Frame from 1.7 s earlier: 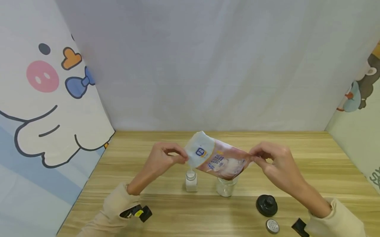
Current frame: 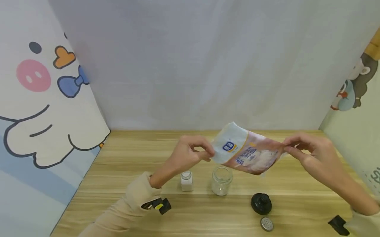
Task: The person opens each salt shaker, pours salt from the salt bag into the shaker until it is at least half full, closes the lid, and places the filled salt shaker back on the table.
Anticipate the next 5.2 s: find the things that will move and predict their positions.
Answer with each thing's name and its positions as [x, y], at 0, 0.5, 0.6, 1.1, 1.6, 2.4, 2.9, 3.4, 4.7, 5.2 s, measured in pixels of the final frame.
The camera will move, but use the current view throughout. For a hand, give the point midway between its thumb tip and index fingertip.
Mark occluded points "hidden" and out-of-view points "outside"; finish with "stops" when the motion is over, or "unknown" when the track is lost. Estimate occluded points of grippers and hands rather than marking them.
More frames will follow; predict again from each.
left hand: [210, 152] [216, 158] [216, 158] [216, 161] stops

